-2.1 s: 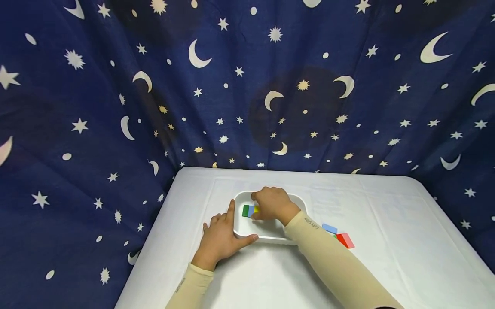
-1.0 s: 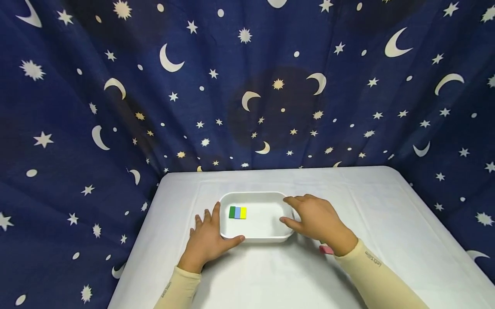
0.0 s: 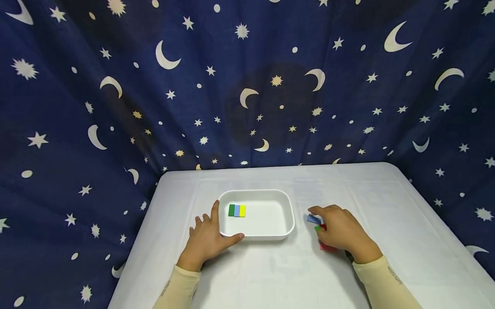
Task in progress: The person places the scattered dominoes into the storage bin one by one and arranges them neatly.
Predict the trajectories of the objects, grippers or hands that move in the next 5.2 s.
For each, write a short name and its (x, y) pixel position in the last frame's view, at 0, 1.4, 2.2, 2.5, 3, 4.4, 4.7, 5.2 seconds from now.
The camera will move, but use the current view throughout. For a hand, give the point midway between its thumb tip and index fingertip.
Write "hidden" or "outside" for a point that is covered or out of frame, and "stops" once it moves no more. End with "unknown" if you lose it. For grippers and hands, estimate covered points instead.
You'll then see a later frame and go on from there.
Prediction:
green domino: (318, 229) (320, 233) (320, 232) (319, 231) (314, 224) (274, 193) (261, 192) (246, 194)
right hand: (324, 221) (327, 229) (327, 230) (326, 230) (322, 221) (281, 194) (267, 193) (253, 194)

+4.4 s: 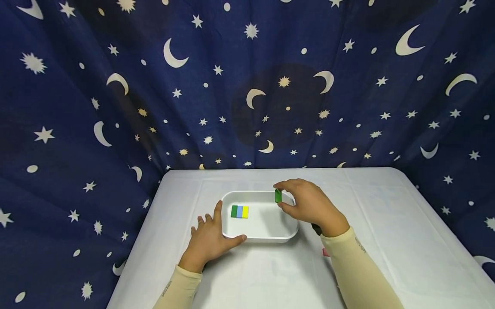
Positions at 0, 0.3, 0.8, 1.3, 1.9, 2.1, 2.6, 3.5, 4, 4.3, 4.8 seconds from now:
green domino: (278, 196) (265, 194) (250, 195) (246, 199) (245, 207) (247, 209) (250, 210) stops
right hand: (285, 197) (272, 195) (257, 196) (253, 200) (252, 207) (253, 208) (256, 209) (258, 212) stops

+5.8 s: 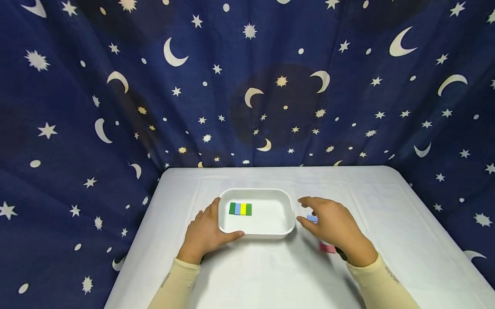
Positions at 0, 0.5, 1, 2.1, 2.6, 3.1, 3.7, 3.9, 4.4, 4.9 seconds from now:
left hand: (238, 215) (240, 214) (239, 214) (239, 214) (238, 213) (240, 207) (236, 204) (235, 203) stops
right hand: (307, 212) (323, 226) (331, 229) (332, 234) stops

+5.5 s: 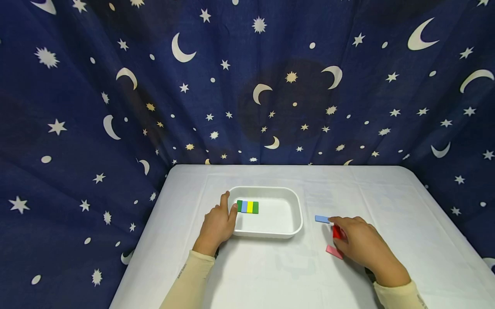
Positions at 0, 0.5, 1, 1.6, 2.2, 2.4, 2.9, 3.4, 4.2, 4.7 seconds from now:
red domino: (337, 232) (328, 217) (304, 199) (274, 193) (256, 200) (258, 204) (260, 207) stops
right hand: (340, 231) (332, 216) (309, 199) (278, 193) (261, 201) (264, 203) (265, 206) (265, 207) (302, 209) (326, 220)

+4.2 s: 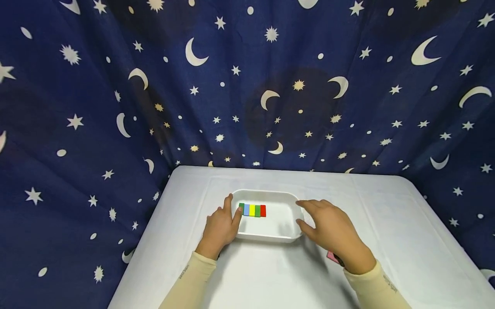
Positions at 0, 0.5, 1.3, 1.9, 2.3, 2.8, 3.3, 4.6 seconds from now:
left hand: (243, 202) (244, 202) (245, 202) (246, 203) (245, 204) (247, 208) (251, 214) (250, 215)
right hand: (306, 212) (329, 224) (332, 228) (334, 229) (335, 230) (337, 233) (344, 244) (344, 251)

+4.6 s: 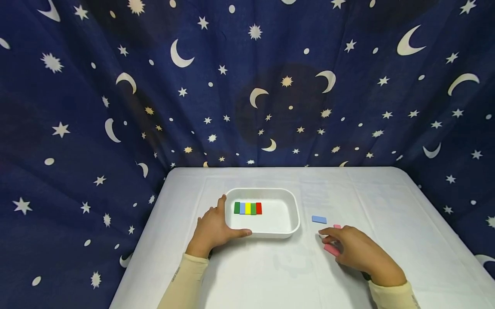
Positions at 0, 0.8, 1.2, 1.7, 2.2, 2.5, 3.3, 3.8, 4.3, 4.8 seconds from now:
pink domino: (332, 250) (329, 248) (329, 248) (328, 248) (322, 247) (321, 243) (292, 205) (266, 197) (260, 199) (263, 205)
right hand: (338, 245) (338, 244) (337, 245) (334, 246) (327, 245) (326, 239) (298, 204) (272, 198) (267, 201) (269, 205)

